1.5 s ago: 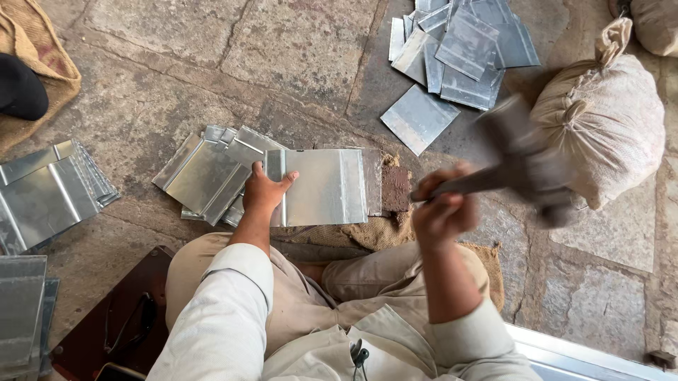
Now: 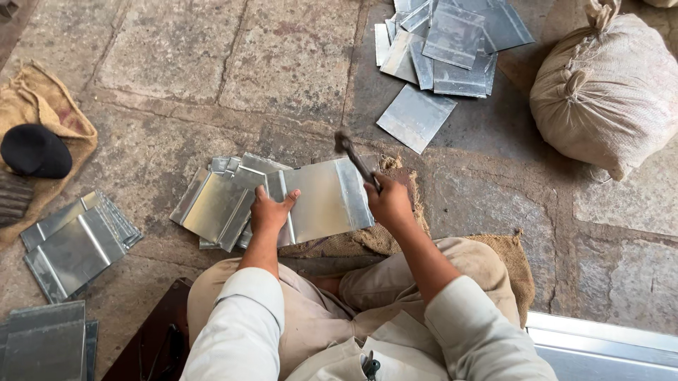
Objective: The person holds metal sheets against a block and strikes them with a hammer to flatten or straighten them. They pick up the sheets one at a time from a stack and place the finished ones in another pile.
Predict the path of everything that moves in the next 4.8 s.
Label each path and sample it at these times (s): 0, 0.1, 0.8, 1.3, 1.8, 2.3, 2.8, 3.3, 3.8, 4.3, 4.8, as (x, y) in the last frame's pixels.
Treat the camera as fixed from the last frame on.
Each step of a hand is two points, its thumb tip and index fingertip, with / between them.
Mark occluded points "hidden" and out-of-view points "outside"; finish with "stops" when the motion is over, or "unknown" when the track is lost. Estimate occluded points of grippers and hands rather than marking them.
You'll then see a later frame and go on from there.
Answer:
hammer: (354, 159) (357, 131) (381, 147) (373, 173) (354, 196) (406, 205) (410, 212) (407, 205) (398, 201) (442, 139) (491, 156)
galvanized metal sheet: (320, 200) (322, 199) (320, 194) (321, 194) (308, 187) (312, 191) (371, 190) (336, 196) (325, 191) stops
left hand: (301, 193)/(262, 188) (301, 191)/(262, 185) (296, 186)/(260, 183) (292, 185)/(257, 183) (284, 181)/(251, 182) (274, 178)/(277, 177) (377, 170)/(356, 146) (255, 178)/(251, 179) (293, 189)/(274, 186) (309, 182)/(284, 189) (307, 184)/(282, 185)
right hand: (367, 183)/(370, 178) (377, 173)/(381, 162) (386, 190)/(385, 187) (376, 201)/(376, 196) (374, 225)/(377, 216) (399, 235)/(404, 239) (404, 233)/(406, 238) (401, 230)/(404, 230) (403, 227)/(397, 225) (429, 207)/(431, 213) (406, 195)/(416, 175)

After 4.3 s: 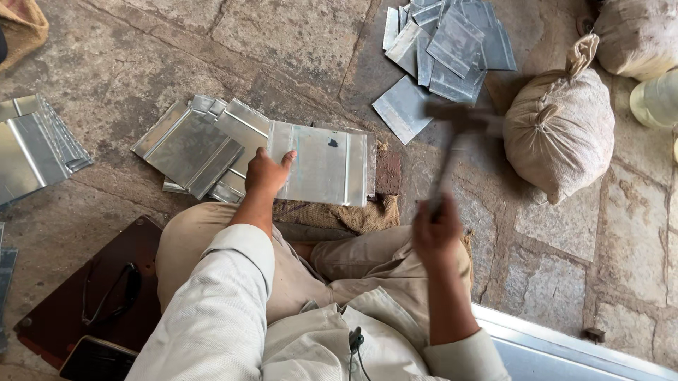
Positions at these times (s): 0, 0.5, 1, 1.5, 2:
hammer: (451, 140) (477, 167) (484, 134) (365, 149) (395, 189)
left hand: (295, 155)/(264, 156) (293, 156)/(264, 152) (289, 159)/(259, 154) (288, 158)/(259, 155) (282, 155)/(260, 152)
right hand: (424, 200)/(425, 206) (393, 187)/(406, 171) (433, 183)/(436, 184) (373, 201)/(373, 196) (389, 217)/(395, 225)

